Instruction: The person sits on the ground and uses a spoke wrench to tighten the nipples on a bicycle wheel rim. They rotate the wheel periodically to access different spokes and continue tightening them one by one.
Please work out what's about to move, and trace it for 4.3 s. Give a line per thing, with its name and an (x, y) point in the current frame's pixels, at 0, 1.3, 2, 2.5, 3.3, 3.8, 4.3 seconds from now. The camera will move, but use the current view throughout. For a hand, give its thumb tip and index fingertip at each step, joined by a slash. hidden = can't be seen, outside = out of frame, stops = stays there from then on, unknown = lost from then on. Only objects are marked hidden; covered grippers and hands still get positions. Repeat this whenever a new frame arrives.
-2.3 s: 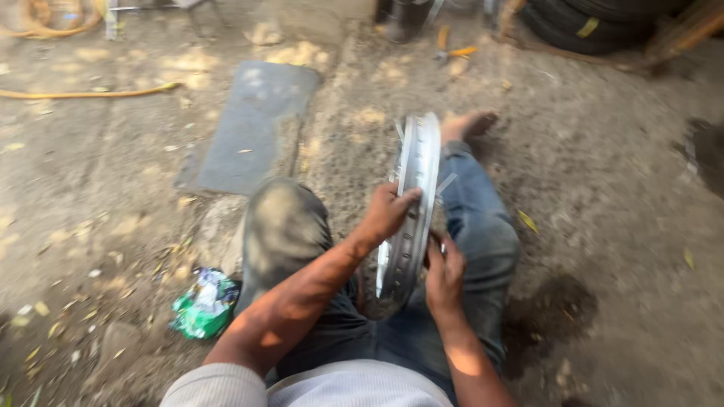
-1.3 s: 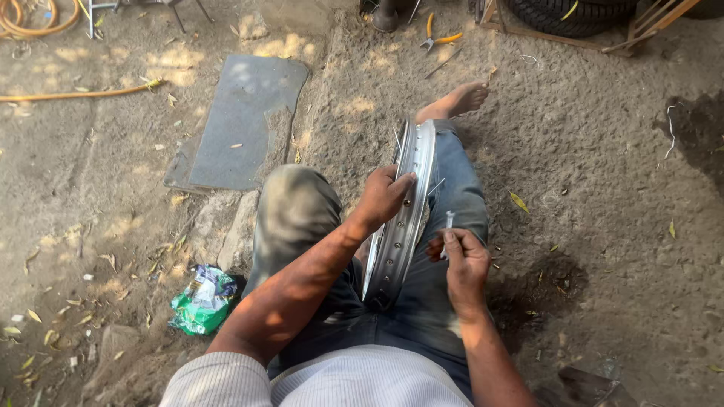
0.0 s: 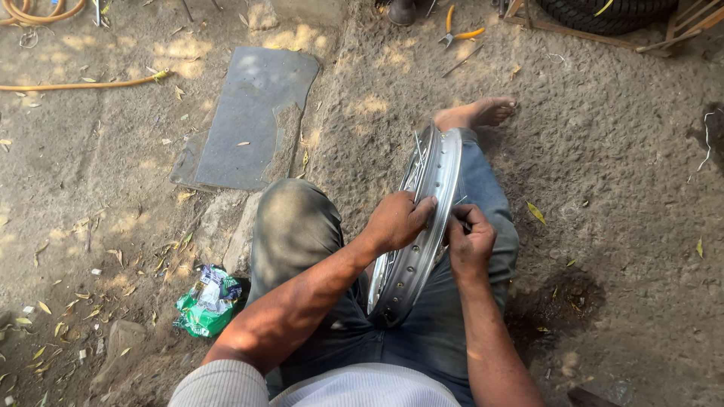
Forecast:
left hand: (432, 200)/(417, 223) (443, 191)/(439, 213) (442, 197)/(440, 212) (427, 210)/(422, 227) stops
right hand: (449, 214)/(447, 216) (456, 221)/(453, 217) (467, 212)/(461, 207) (434, 186)/(422, 180) (414, 193)/(410, 190) (452, 212)/(436, 216) (448, 218)/(438, 226)

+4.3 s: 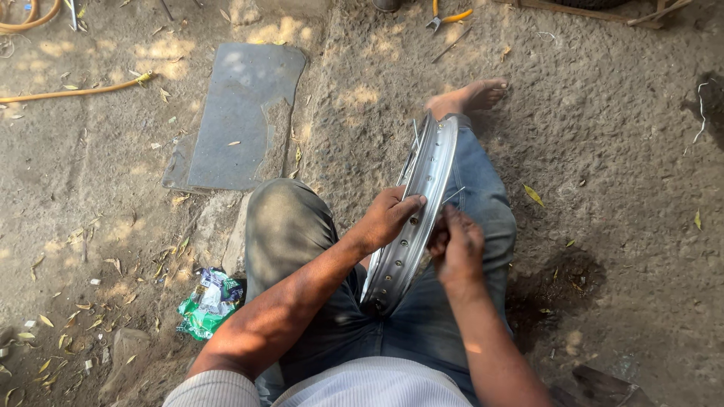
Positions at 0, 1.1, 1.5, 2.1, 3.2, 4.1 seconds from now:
left hand: (422, 196)/(418, 215) (420, 196)/(420, 211) (420, 195)/(416, 211) (421, 198)/(426, 208) (413, 190)/(412, 206) (380, 189)/(402, 184)
right hand: (446, 206)/(436, 214) (429, 226)/(423, 225) (439, 218)/(431, 223) (437, 174)/(422, 177) (435, 199)/(428, 203) (459, 166)/(450, 177)

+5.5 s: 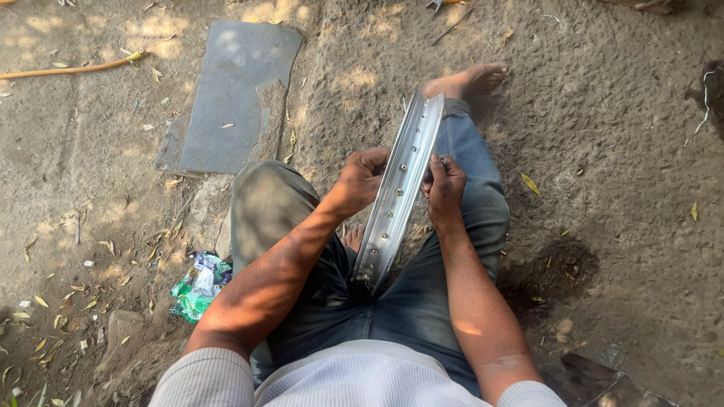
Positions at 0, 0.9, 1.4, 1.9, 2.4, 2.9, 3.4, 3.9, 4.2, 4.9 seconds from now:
small metal spoke wrench: (442, 162) (444, 162) (444, 161) (446, 161) (445, 163) (444, 162) (444, 163) (452, 173) (425, 173) (426, 173)
left hand: (404, 179)/(409, 170) (400, 180)/(404, 179) (401, 185)/(412, 176) (404, 179)/(399, 178) (399, 180)/(402, 178) (396, 178)/(409, 172) (406, 178)/(395, 181) (402, 178)/(406, 179) (407, 180)/(405, 178) (414, 183)/(414, 181)
right hand: (434, 156)/(431, 173) (435, 156)/(431, 171) (435, 156)/(430, 166) (435, 155)/(430, 165) (435, 156)/(429, 165) (434, 156)/(430, 166) (433, 156)/(429, 168) (427, 168)/(434, 162) (405, 181)/(413, 169) (407, 179)/(411, 171)

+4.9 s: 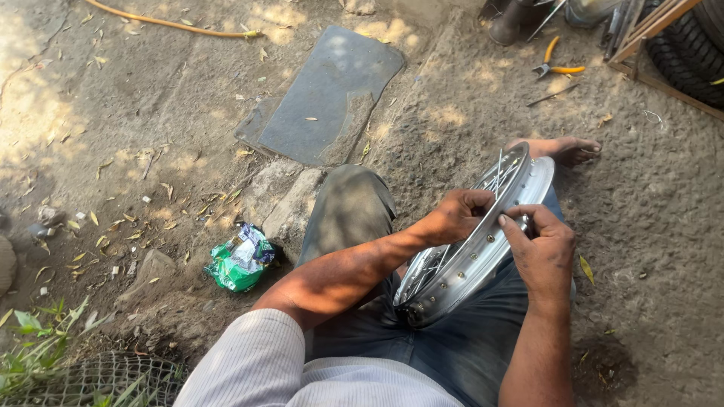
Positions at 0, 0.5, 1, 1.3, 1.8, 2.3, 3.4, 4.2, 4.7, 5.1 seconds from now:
left hand: (500, 225)/(500, 223) (500, 227)/(498, 225) (501, 224)/(499, 224) (497, 227)/(504, 225) (497, 224)/(498, 223) (504, 225)/(488, 221) (502, 222)/(490, 223) (503, 221)/(504, 221) (501, 227)/(506, 221) (501, 223)/(514, 220)
right hand: (502, 220)/(508, 214) (503, 223)/(509, 216) (503, 221)/(512, 215) (506, 219)/(510, 214) (507, 217)/(511, 212) (504, 218)/(513, 214) (503, 217)/(511, 212) (505, 217)/(517, 211) (510, 217)/(516, 212) (521, 215)/(526, 209)

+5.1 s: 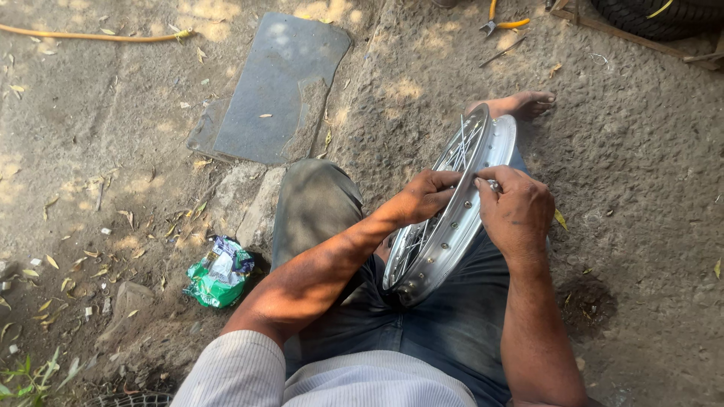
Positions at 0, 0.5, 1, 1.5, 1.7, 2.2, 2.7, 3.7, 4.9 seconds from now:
silver spoked wheel rim: (451, 206) (448, 210) (448, 205) (449, 204) (450, 204) (445, 204) (457, 215) (431, 217) (482, 231)
small metal spoke wrench: (493, 185) (500, 187) (499, 183) (500, 183) (499, 181) (504, 178) (493, 348) hidden hidden
left hand: (464, 191)/(477, 186) (466, 191)/(472, 189) (465, 194)/(476, 185) (465, 193)/(475, 185) (464, 193)/(475, 185) (457, 197)/(470, 188) (454, 199)/(461, 195) (431, 174)/(432, 171) (494, 192)/(498, 182)
right hand: (481, 181)/(485, 174) (476, 188)/(481, 178) (476, 187)/(480, 176) (476, 184)/(481, 172) (473, 183)/(481, 170) (487, 176)/(492, 171) (478, 353)/(500, 375) (515, 278)/(516, 277) (552, 235)/(547, 237)

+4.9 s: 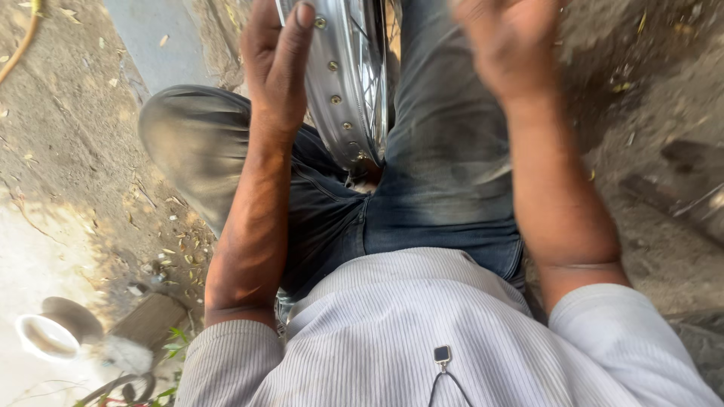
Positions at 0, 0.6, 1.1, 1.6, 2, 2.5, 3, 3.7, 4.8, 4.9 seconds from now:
silver spoked wheel rim: (345, 79) (295, 36) (304, 46) (298, 81) (295, 67) (301, 67) (305, 66) (305, 57) (304, 67) (302, 67)
small metal spoke wrench: hidden (354, 50) (356, 36) (365, 38) (377, 64) hidden hidden hidden (378, 85) (372, 71)
left hand: (305, 11)/outside (284, 28)/(293, 4) outside/(298, 10) (284, 76)/(307, 85) (276, 82)/(306, 86) (287, 70)/(311, 85) (299, 74)/(332, 80) (292, 68)/(321, 82) (290, 86)/(326, 78) (293, 86)/(323, 88)
right hand: outside/(470, 1) (345, 58)/(345, 59) (349, 23)/(343, 41) (371, 7)/(366, 19) (356, 65)/(340, 66) (364, 56)/(347, 65) (359, 33)/(343, 33) outside (392, 32)/(375, 68) (377, 18)/(367, 67)

